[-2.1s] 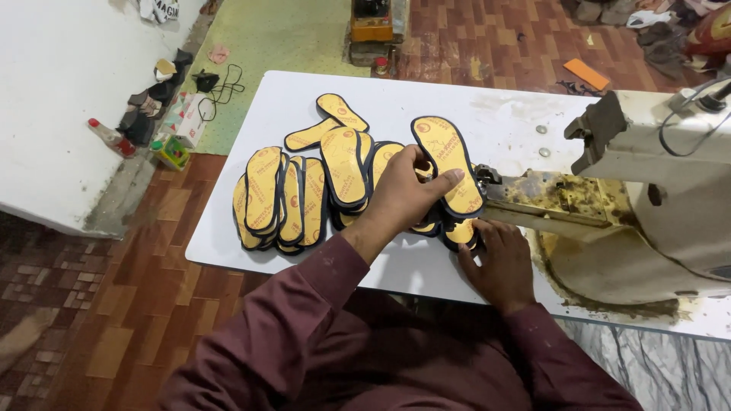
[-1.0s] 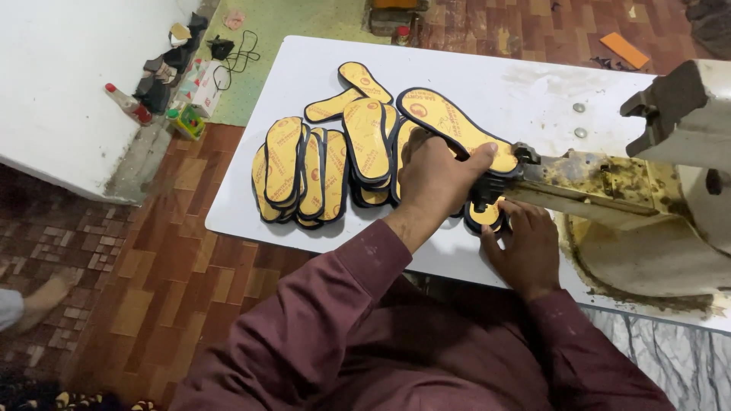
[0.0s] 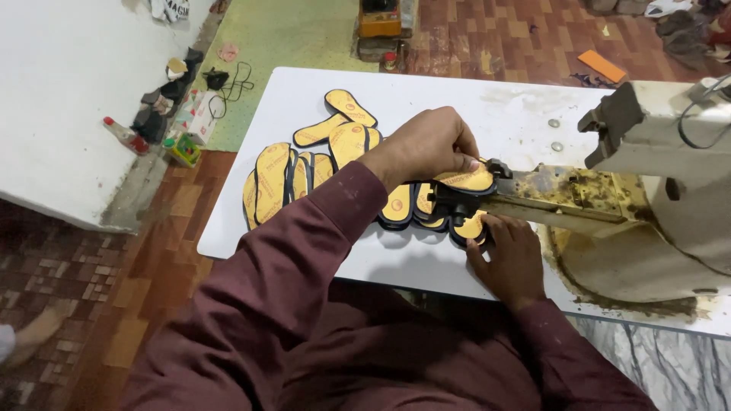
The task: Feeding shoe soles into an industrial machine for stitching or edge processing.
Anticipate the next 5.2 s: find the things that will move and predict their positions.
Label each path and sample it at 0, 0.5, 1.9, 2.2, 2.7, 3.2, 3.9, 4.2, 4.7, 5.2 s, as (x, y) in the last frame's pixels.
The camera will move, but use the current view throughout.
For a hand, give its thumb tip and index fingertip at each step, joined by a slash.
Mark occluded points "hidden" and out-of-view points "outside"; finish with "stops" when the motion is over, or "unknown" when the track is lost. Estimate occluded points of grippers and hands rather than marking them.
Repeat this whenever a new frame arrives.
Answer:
yellow insole with black edging: (443, 175) (443, 181) (397, 110) (374, 112) stops
yellow insole with black edging: (348, 150) (348, 150) (348, 150) (348, 150) (336, 158) (404, 228) (417, 268) (430, 257) (453, 199) (479, 186)
left hand: (477, 167)/(479, 160) (470, 162)/(471, 167) (381, 107)/(388, 117) (355, 91)/(345, 96) (358, 172)/(325, 124) (429, 264)/(373, 184) (435, 259)/(437, 242) (448, 262)/(437, 241) (456, 178)/(437, 169) (471, 180)/(455, 169)
right hand: (468, 240)/(484, 216) (472, 242)/(485, 218) (471, 243)/(484, 219) (472, 243)/(482, 218) (471, 242)/(482, 219) (430, 260)/(425, 245) (468, 265)/(444, 263) (471, 251)/(462, 260) (483, 231)/(489, 256) (477, 237)/(489, 251)

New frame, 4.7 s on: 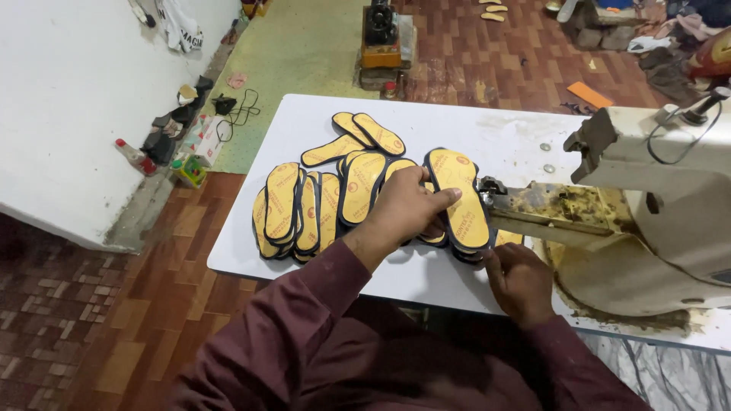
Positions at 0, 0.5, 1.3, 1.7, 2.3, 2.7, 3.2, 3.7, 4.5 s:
yellow insole with black edging: (460, 200) (474, 198) (460, 165) (449, 162) (428, 170) (423, 173) (444, 184) (442, 190) (472, 214)
left hand: (459, 192)/(440, 185) (473, 194)/(457, 185) (461, 170)/(440, 181) (458, 168)/(431, 180) (456, 181)/(438, 199) (455, 182)/(355, 162) (468, 183)/(468, 179) (465, 186)/(457, 186) (469, 215)/(447, 198)
right hand: (484, 245)/(491, 270) (479, 252)/(491, 266) (470, 248)/(485, 273) (471, 249)/(485, 273) (472, 250)/(485, 270) (472, 250)/(484, 269) (473, 249)/(485, 270) (462, 257)/(489, 235) (467, 266)/(490, 237)

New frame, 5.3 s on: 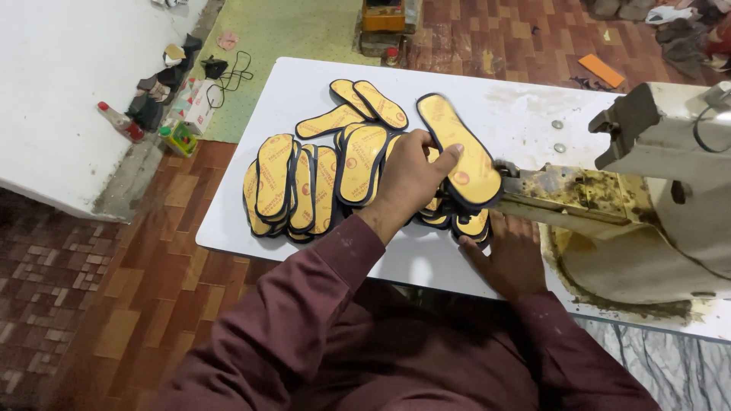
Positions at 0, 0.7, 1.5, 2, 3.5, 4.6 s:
yellow insole with black edging: (459, 151) (432, 161) (449, 170) (470, 213) (417, 93) (402, 111)
yellow insole with black edging: (360, 164) (360, 164) (360, 164) (360, 164) (360, 164) (400, 241)
left hand: (459, 148)/(436, 150) (447, 165)/(355, 152) (475, 163)/(464, 154) (477, 178)/(451, 163) (403, 78)/(392, 85) (394, 238)/(364, 192)
right hand: (462, 241)/(492, 216) (463, 241)/(492, 213) (461, 242)/(492, 215) (473, 246)/(495, 215) (397, 279)/(398, 244) (407, 253)/(402, 250)

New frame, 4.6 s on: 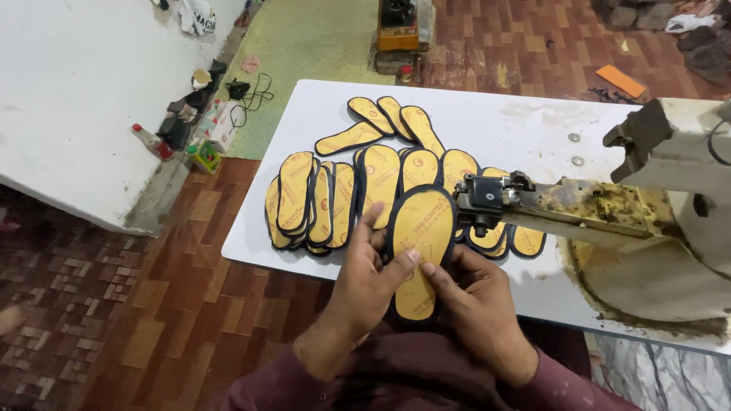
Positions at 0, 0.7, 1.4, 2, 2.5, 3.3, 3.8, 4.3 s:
yellow insole with black edging: (419, 253) (423, 262) (492, 192) (499, 192) (491, 175) (456, 164) (465, 175) (468, 187)
left hand: (412, 252)/(382, 206) (427, 276)/(422, 241) (491, 190)/(470, 170) (494, 193)/(475, 177) (488, 176)/(474, 176) (481, 177)/(456, 198) (479, 175)/(431, 106) (495, 176)/(497, 175)
right hand: (425, 266)/(420, 263) (444, 265)/(463, 298) (443, 260)/(449, 237) (437, 267)/(448, 234) (440, 265)/(447, 230) (442, 265)/(451, 236) (443, 264)/(450, 234) (443, 266)/(450, 230)

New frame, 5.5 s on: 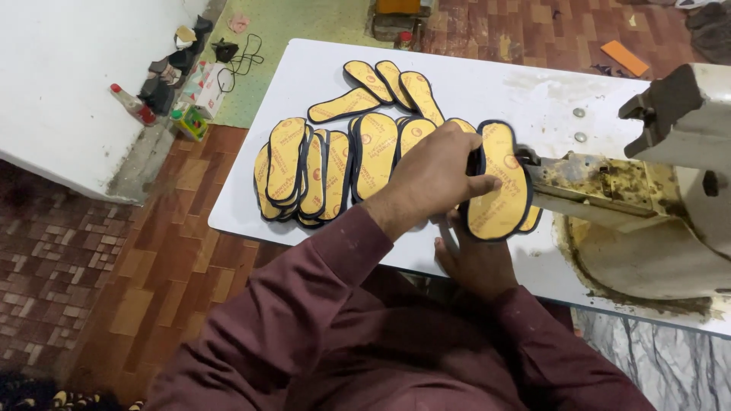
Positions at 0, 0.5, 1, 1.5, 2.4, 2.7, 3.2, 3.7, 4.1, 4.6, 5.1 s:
yellow insole with black edging: (499, 180) (488, 146) (458, 143) (459, 153) (473, 167) (478, 196) (503, 177) (442, 95) (387, 94) stops
yellow insole with black edging: (376, 155) (376, 155) (376, 155) (376, 155) (376, 155) (376, 155) (376, 155) (376, 155) (376, 155) (371, 111) (397, 220)
left hand: (497, 179)/(475, 148) (481, 145)/(463, 140) (469, 151)/(445, 165) (470, 152)/(400, 91) (497, 160)/(476, 147) (503, 160)/(466, 159) (500, 164)/(462, 147) (433, 87)/(429, 96) (384, 102)/(357, 88) (381, 137)/(338, 70) (385, 250)/(422, 155)
right hand: (433, 235)/(437, 216) (438, 241)/(444, 204) (440, 240)/(446, 212) (439, 240)/(449, 217) (439, 238)/(445, 208) (435, 243)/(455, 210) (440, 241)/(446, 210) (440, 242)/(445, 206) (442, 239)/(444, 208) (444, 240)/(448, 208) (436, 224)/(437, 209)

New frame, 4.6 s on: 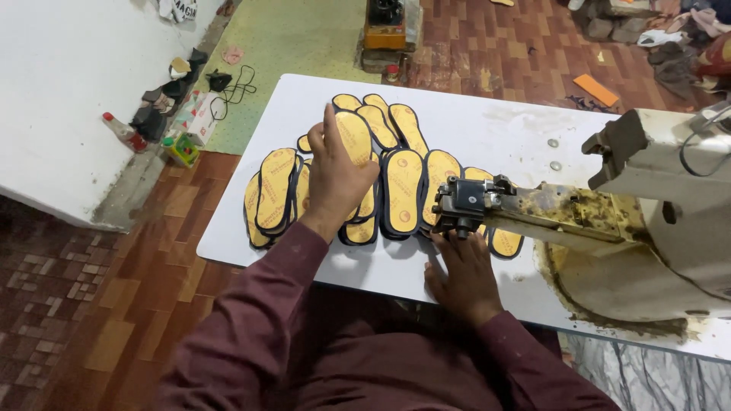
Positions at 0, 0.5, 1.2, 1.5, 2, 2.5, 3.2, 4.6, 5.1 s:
yellow insole with black edging: (355, 148) (385, 249) (403, 250) (407, 254) (429, 200) (473, 194) (461, 162) (441, 195) (448, 203)
left hand: (367, 168)/(325, 106) (372, 278)/(406, 186) (394, 261)/(404, 235) (404, 270)/(405, 249) (424, 192)/(420, 183) (467, 190)/(452, 172) (452, 155)/(433, 174) (468, 179)/(467, 180) (469, 177)/(454, 178)
right hand: (431, 265)/(434, 234) (422, 251)/(423, 236) (435, 248)/(400, 237) (424, 257)/(430, 289) (457, 258)/(460, 274) (437, 259)/(448, 266) (436, 260)/(448, 245) (442, 257)/(447, 248) (441, 255)/(446, 246)

